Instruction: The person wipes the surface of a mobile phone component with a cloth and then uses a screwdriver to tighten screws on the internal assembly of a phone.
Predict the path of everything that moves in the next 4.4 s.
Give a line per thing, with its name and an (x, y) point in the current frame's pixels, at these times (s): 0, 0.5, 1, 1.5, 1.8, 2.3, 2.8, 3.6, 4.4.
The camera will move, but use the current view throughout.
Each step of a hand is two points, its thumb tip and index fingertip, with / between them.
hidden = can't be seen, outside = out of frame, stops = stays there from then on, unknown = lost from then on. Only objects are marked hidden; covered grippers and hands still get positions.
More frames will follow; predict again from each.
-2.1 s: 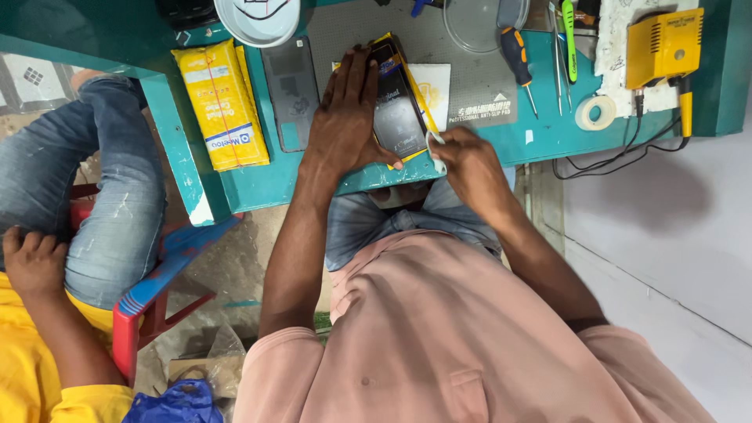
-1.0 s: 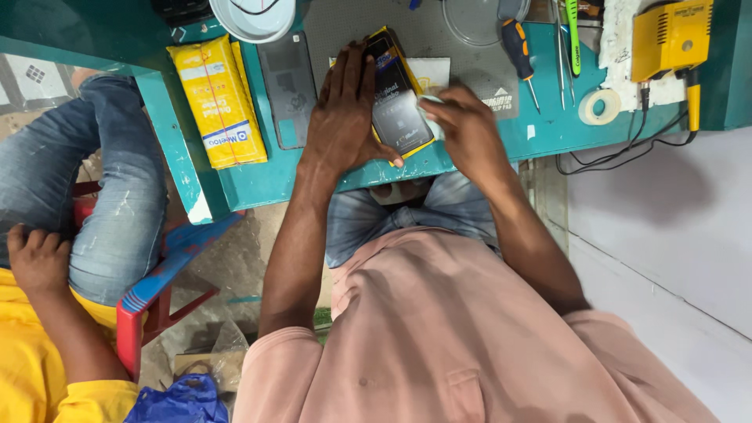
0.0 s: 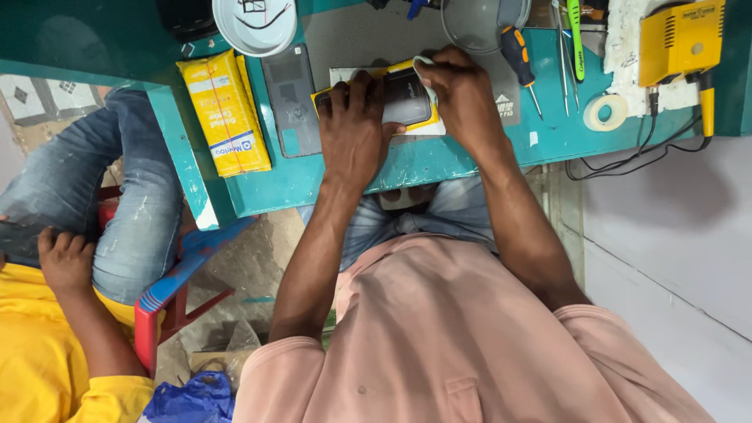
pale green wiping cloth: (423, 68) (425, 69) (438, 118) (441, 118) (411, 50) (430, 84) (400, 44) (406, 66) (424, 141)
left hand: (407, 129)/(377, 75) (405, 132)/(379, 77) (408, 126)/(374, 75) (408, 126)/(374, 76) (409, 128)/(374, 76) (412, 117)/(362, 82) (389, 145)/(363, 73) (392, 145)/(358, 72) (389, 145)/(355, 72)
right hand: (426, 80)/(415, 62) (430, 81)/(420, 65) (441, 116)/(430, 98) (447, 117)/(429, 98) (426, 61)/(403, 50) (433, 89)/(419, 73) (409, 54)/(395, 44) (421, 81)/(398, 69) (426, 143)/(409, 132)

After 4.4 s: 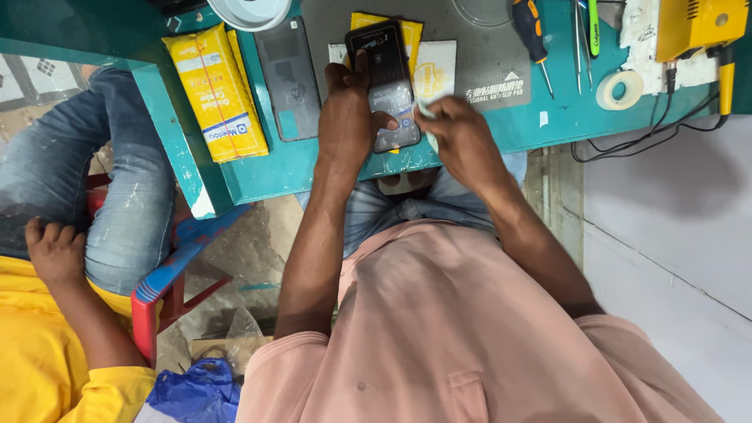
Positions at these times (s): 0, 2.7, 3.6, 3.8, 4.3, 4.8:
black smartphone with printed screen film: (384, 86) (387, 85) (383, 84) (381, 83) (367, 76) (366, 76)
pale green wiping cloth: (429, 123) outside (425, 114) (429, 129) (405, 87) (409, 92)
left hand: (392, 128)/(357, 49) (393, 128)/(358, 49) (393, 124)/(352, 50) (391, 123)/(350, 51) (385, 111)/(329, 49) (384, 112)/(330, 45)
right hand: (431, 126)/(414, 114) outside (436, 117)/(413, 92) (439, 132)/(414, 110) (418, 85)/(392, 67) (414, 88)/(395, 78)

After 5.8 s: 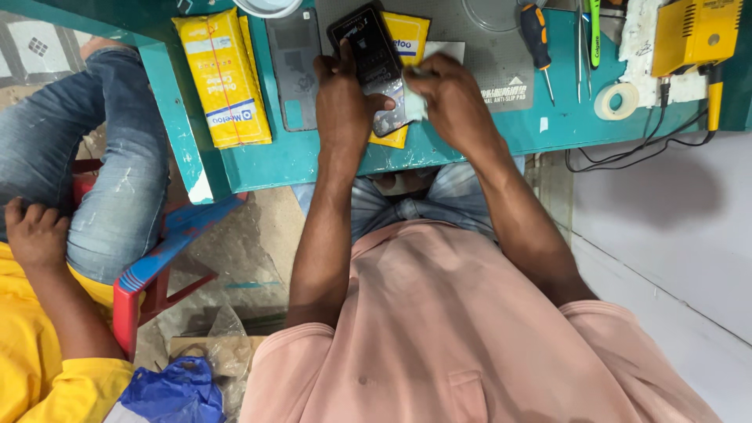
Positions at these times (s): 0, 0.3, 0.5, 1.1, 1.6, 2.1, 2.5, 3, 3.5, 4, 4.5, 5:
black smartphone with printed screen film: (370, 71) (371, 72) (371, 72) (367, 60) (371, 56) (368, 56) (365, 54) (375, 57) (382, 55) (387, 72) (388, 77) (387, 79)
pale green wiping cloth: (415, 99) (423, 136) (420, 103) (435, 52) (425, 29) (433, 88) (429, 60) (438, 85) (417, 85) (418, 84) (423, 84) (418, 70)
left hand: (386, 108)/(340, 39) (385, 109)/(338, 39) (387, 107)/(338, 40) (399, 98)/(323, 61) (398, 95)/(386, 21) (392, 97)/(382, 23) (394, 94)/(381, 23) (392, 97)/(380, 30) (405, 93)/(369, 27) (411, 98)/(361, 42) (410, 100)/(364, 46) (412, 99)/(359, 48)
right hand: (425, 93)/(404, 76) (435, 131)/(415, 113) (430, 98)/(404, 75) (436, 41)/(419, 23) (430, 23)/(407, 6) (440, 77)/(426, 58) (435, 49)/(418, 31) (446, 76)/(438, 50) (428, 87)/(420, 59) (424, 93)/(412, 69) (431, 93)/(415, 66) (432, 87)/(414, 55)

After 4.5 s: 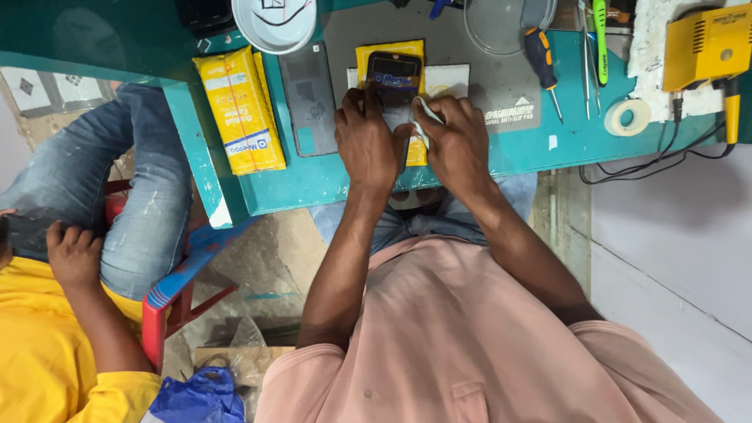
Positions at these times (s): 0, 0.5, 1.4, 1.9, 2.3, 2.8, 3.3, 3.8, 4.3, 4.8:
black smartphone with printed screen film: (390, 110) (389, 112) (389, 107) (391, 104) (387, 110) (390, 116) (390, 119) (390, 121) (385, 127) (435, 200)
pale green wiping cloth: (423, 118) (418, 104) (425, 184) (465, 102) (431, 146) (445, 142) (448, 145) (445, 148) (473, 78) (483, 96)
left hand: (412, 130)/(367, 83) (414, 129)/(362, 85) (376, 119)/(367, 83) (365, 128)/(358, 112) (362, 135)/(361, 120) (361, 139)/(372, 131) (367, 141)/(374, 134) (369, 142)/(376, 138) (360, 143)/(370, 138) (402, 217)/(410, 205)
right hand: (432, 126)/(415, 101) (432, 119)/(414, 92) (436, 181)/(416, 165) (471, 92)/(471, 70) (429, 128)/(428, 112) (435, 130)/(435, 116) (434, 133)/(434, 118) (433, 134)/(433, 119) (481, 69)/(485, 44) (480, 140)/(428, 125)

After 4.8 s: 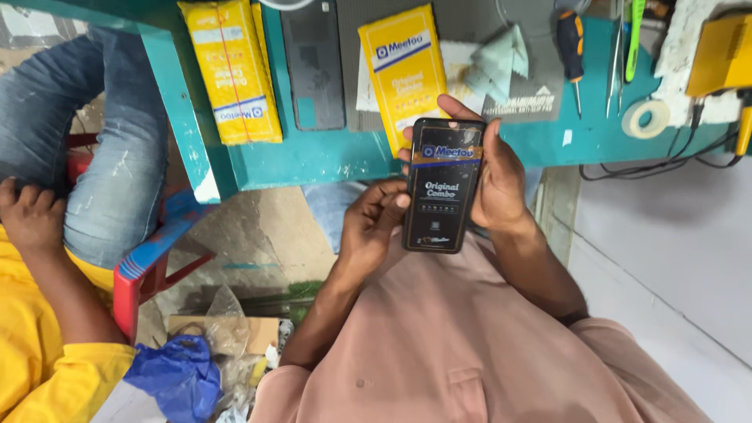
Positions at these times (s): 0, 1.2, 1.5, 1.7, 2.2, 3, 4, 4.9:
black smartphone with printed screen film: (443, 186) (439, 266) (437, 263) (439, 263) (436, 262) (435, 259) (430, 248) (431, 246)
left hand: (404, 199)/(412, 187) (394, 226)/(460, 237) (392, 226)/(458, 234) (393, 226)/(462, 237) (384, 220)/(456, 227) (382, 221)/(459, 226) (378, 208)/(451, 212) (383, 209)/(451, 209)
right hand: (502, 127)/(445, 103) (483, 223)/(434, 215) (485, 214)/(437, 208) (484, 214)/(436, 208) (466, 215)/(423, 204) (469, 216)/(426, 203) (462, 191)/(416, 189) (437, 225)/(437, 192)

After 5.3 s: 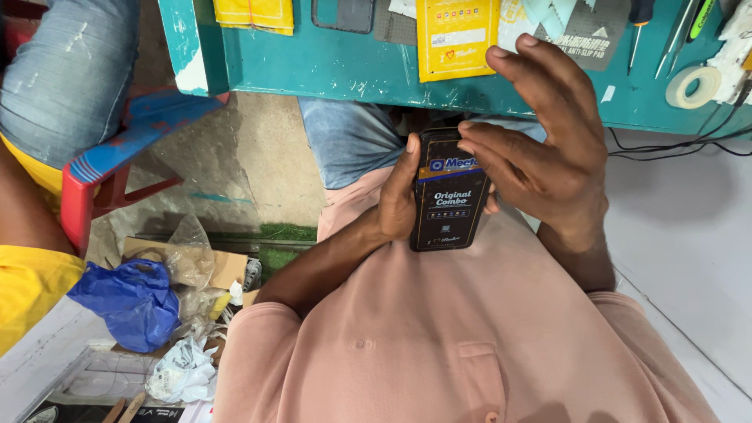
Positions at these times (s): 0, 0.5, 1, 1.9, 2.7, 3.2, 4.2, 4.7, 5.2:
left hand: (403, 135)/(485, 153) (403, 135)/(477, 158) (404, 136)/(481, 141) (408, 140)/(484, 149) (411, 144)/(487, 169) stops
right hand: (457, 150)/(467, 124) (465, 142)/(475, 127) (456, 204)/(459, 204) (459, 215)/(460, 210) (485, 145)/(473, 139) (516, 141)/(475, 138) (516, 145)/(473, 145) stops

